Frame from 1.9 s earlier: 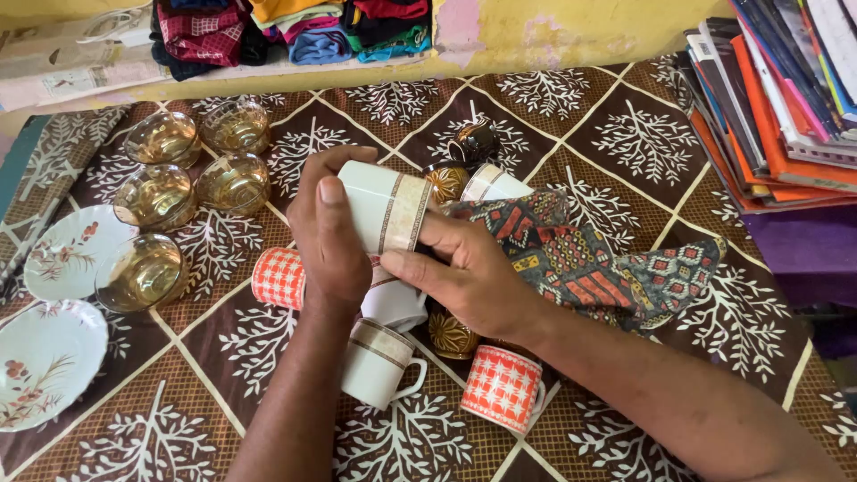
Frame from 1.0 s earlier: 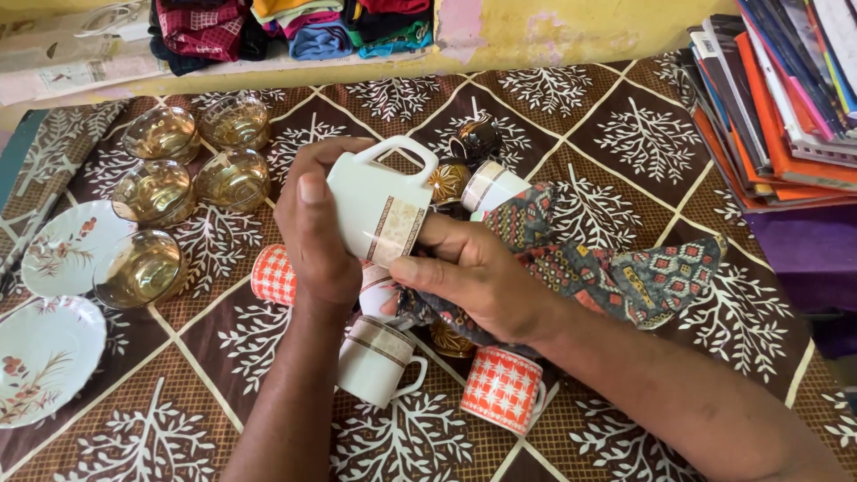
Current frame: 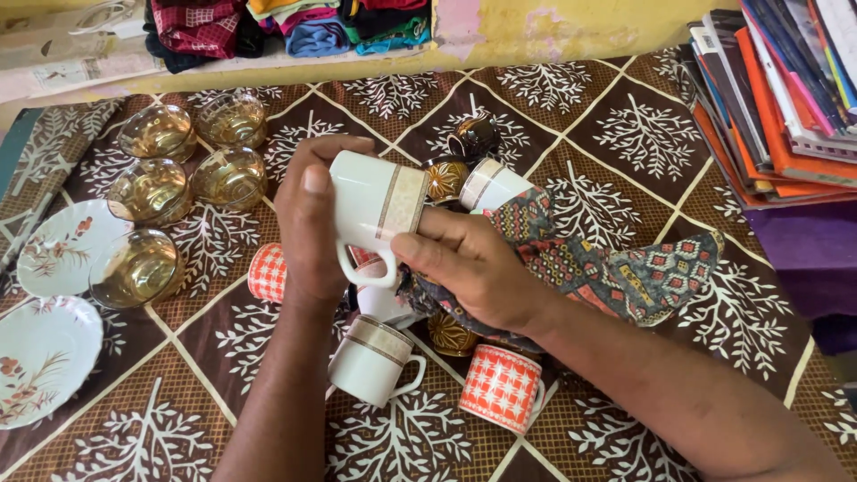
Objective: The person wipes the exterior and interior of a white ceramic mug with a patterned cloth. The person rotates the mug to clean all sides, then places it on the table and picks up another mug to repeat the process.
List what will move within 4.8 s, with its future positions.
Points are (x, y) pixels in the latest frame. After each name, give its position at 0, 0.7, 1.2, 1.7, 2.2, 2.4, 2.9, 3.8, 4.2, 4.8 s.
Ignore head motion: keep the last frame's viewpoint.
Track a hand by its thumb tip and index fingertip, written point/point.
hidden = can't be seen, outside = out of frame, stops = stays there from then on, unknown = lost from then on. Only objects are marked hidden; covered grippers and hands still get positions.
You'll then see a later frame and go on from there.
left hand: (316, 171)/(361, 149) (335, 168)/(365, 145) (338, 145)/(385, 172) (338, 163)/(368, 147) (322, 151)/(382, 163) (316, 164)/(368, 153) (337, 145)/(387, 162) (346, 157)/(383, 158) (331, 163)/(365, 139) (338, 153)/(380, 151)
right hand: (406, 241)/(372, 231) (398, 249)/(372, 238) (404, 257)/(411, 245) (395, 246)/(372, 228) (392, 277)/(395, 260) (388, 258)/(366, 245) (396, 262)/(403, 256) (397, 270)/(397, 253) (392, 250)/(366, 227) (392, 272)/(393, 256)

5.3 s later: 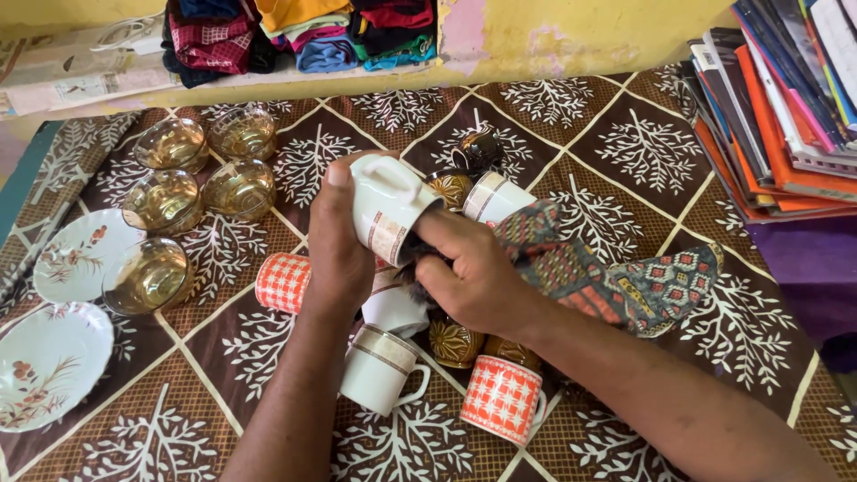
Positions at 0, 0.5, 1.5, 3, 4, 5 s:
white ceramic mug with beige band: (394, 209) (378, 209) (375, 203) (384, 224) (383, 223) (399, 211)
left hand: (331, 168)/(385, 161) (315, 167)/(374, 172) (324, 156)/(365, 173) (349, 157)/(402, 161) (341, 159)/(398, 157) (399, 207)/(396, 145)
right hand: (426, 258)/(397, 231) (416, 265)/(389, 249) (469, 204)/(423, 164) (426, 228)/(410, 202) (378, 279)/(392, 175) (426, 193)/(424, 141)

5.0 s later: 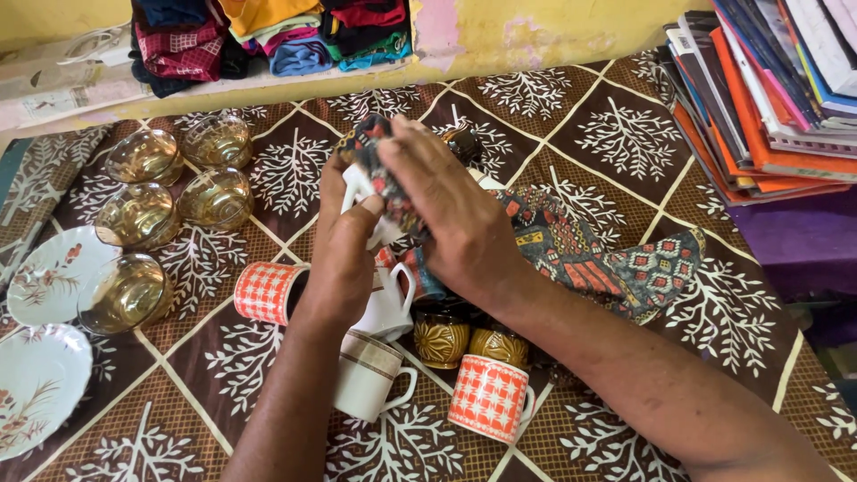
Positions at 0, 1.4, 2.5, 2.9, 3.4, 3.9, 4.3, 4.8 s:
white ceramic mug with beige band: (376, 209) (379, 212) (389, 213) (394, 194) (389, 203) (395, 195) (389, 203) (359, 190)
left hand: (374, 204)/(370, 143) (375, 177)/(373, 185) (384, 179)/(394, 164) (382, 190)/(378, 150) (384, 189)/(363, 135) (381, 185)/(381, 155) (380, 187)/(381, 156) (336, 166)/(341, 132)
right hand: (400, 189)/(391, 136) (422, 194)/(391, 147) (426, 184)/(396, 142) (422, 197)/(416, 134) (447, 205)/(403, 135) (444, 189)/(418, 130) (441, 200)/(406, 138) (422, 194)/(410, 150)

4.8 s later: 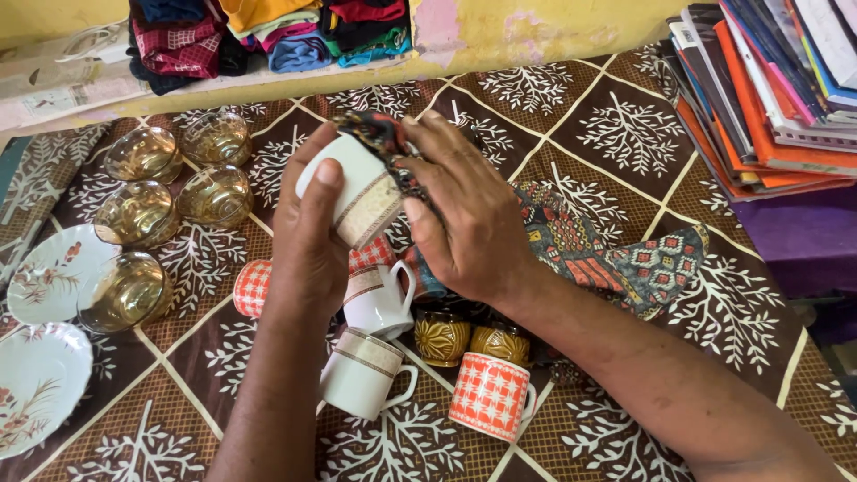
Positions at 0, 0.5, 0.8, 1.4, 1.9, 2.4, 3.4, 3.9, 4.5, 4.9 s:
white ceramic mug with beige band: (352, 190) (363, 201) (351, 198) (356, 209) (359, 214) (388, 236) (387, 187) (363, 179) (373, 195) (341, 189)
dark patterned cloth: (557, 245) (563, 242) (562, 242) (556, 243) (553, 245) (571, 254) (553, 234) (542, 233) (546, 234) (553, 233)
left hand: (327, 166)/(333, 131) (360, 175)/(336, 129) (334, 167)/(326, 130) (338, 166)/(353, 144) (333, 165)/(356, 140) (409, 218)/(348, 124) (426, 216)/(331, 101) (330, 161)/(346, 152) (326, 160)/(378, 164) (285, 154)/(337, 152)
right hand: (415, 194)/(402, 150) (414, 187)/(418, 177) (406, 191)/(412, 181) (379, 207)/(362, 171) (392, 214)/(364, 186) (437, 170)/(414, 163) (408, 188)/(407, 143) (404, 197)/(393, 132) (400, 207)/(388, 132) (386, 229)/(374, 158)

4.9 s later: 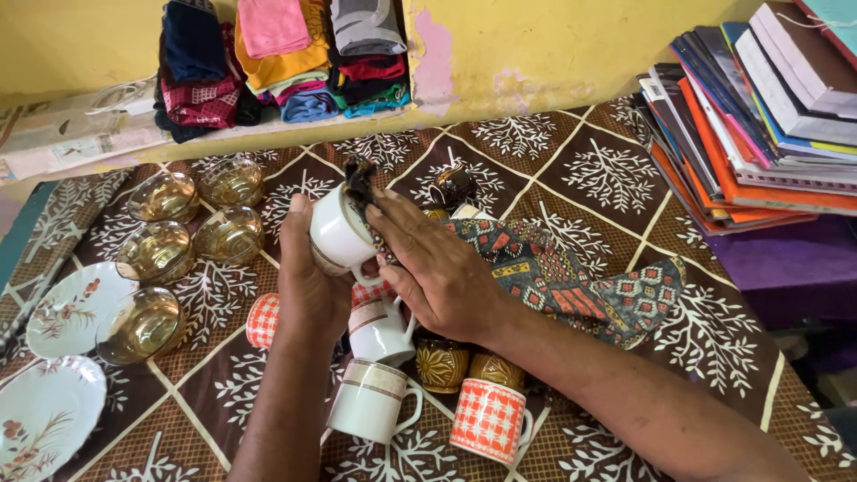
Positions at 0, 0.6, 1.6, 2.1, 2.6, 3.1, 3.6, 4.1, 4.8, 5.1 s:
white ceramic mug with beige band: (344, 230) (343, 232) (345, 230) (347, 225) (369, 243) (377, 244) (368, 238) (381, 243) (384, 258) (389, 255)
left hand: (295, 200)/(341, 198) (295, 203)/(337, 199) (301, 204)/(345, 199) (294, 202)/(346, 192) (329, 210)/(374, 219) (326, 214)/(384, 217) (312, 211)/(365, 207) (334, 210)/(386, 219) (351, 217)/(397, 229) (353, 220)/(392, 222)
right hand: (384, 268)/(375, 204) (381, 260)/(371, 201) (371, 270)/(364, 206) (387, 253)/(380, 200) (383, 259)/(373, 199) (403, 224)/(389, 179) (419, 219)/(403, 190) (411, 222)/(404, 188) (401, 236)/(381, 211) (413, 224)/(391, 187)

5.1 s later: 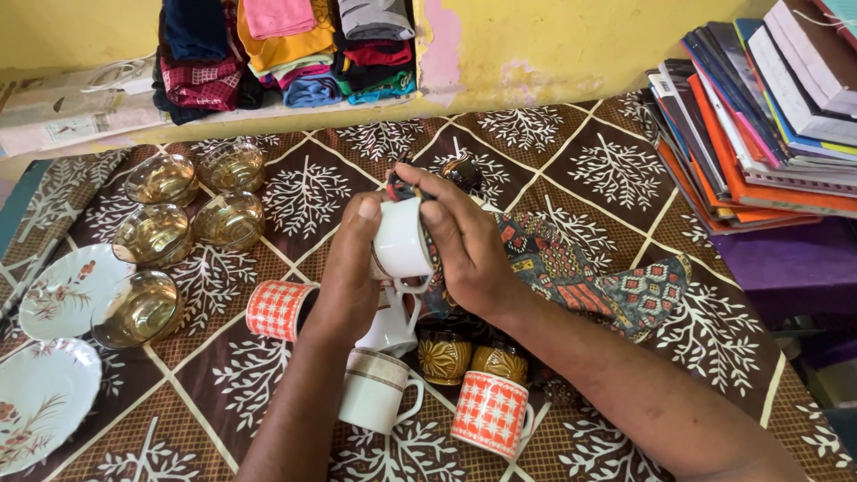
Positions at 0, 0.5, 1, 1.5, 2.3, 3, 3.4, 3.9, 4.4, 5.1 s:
white ceramic mug with beige band: (400, 238) (398, 226) (402, 215) (387, 202) (388, 220) (395, 238) (377, 215) (362, 207) (375, 216) (372, 206)
left hand: (365, 202)/(402, 206) (396, 223)/(374, 192) (436, 250)/(391, 185) (425, 229)/(367, 167) (390, 210)/(400, 192) (408, 235)/(409, 205) (370, 211)/(389, 189) (376, 210)/(362, 177) (395, 220)/(353, 163) (376, 209)/(346, 174)
right hand: (428, 206)/(405, 170) (449, 185)/(399, 176) (430, 196)/(419, 162) (440, 192)/(411, 166) (420, 199)/(412, 172) (413, 216)/(396, 186) (422, 199)/(413, 160) (412, 205)/(401, 201) (426, 191)/(416, 189) (430, 202)/(412, 197)

